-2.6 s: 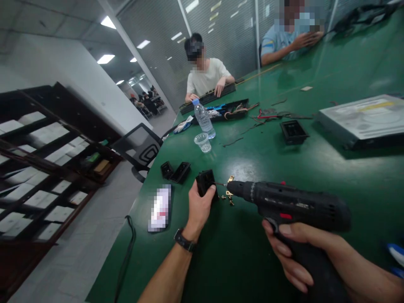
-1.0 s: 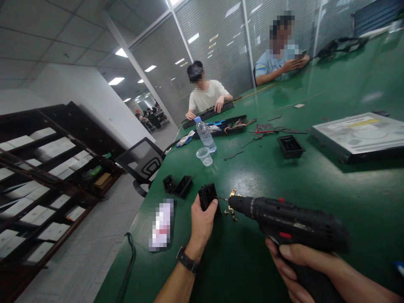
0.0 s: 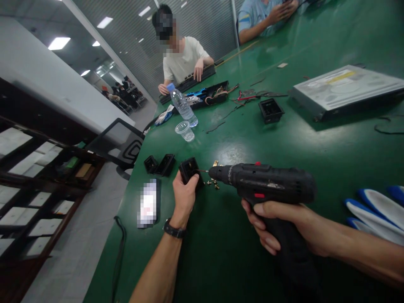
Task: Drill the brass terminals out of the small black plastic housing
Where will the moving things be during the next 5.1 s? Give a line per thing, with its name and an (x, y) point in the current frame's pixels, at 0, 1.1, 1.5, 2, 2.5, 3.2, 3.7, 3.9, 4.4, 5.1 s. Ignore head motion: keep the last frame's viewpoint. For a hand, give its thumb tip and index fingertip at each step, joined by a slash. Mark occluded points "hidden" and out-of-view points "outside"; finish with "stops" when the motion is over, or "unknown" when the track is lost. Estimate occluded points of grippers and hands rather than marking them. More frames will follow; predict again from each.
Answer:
black cordless drill: (268, 193) (268, 185) (267, 182) (268, 184) (270, 185) (271, 185) (267, 191) (264, 187) (261, 186) (259, 189)
right hand: (258, 211)/(250, 213) (260, 200)/(250, 206) (260, 194)/(249, 203) (259, 198)/(248, 204) (261, 202)/(251, 205) (261, 199)/(253, 205) (259, 208)/(247, 209) (260, 202)/(246, 206) (257, 198)/(247, 205) (257, 202)/(244, 206)

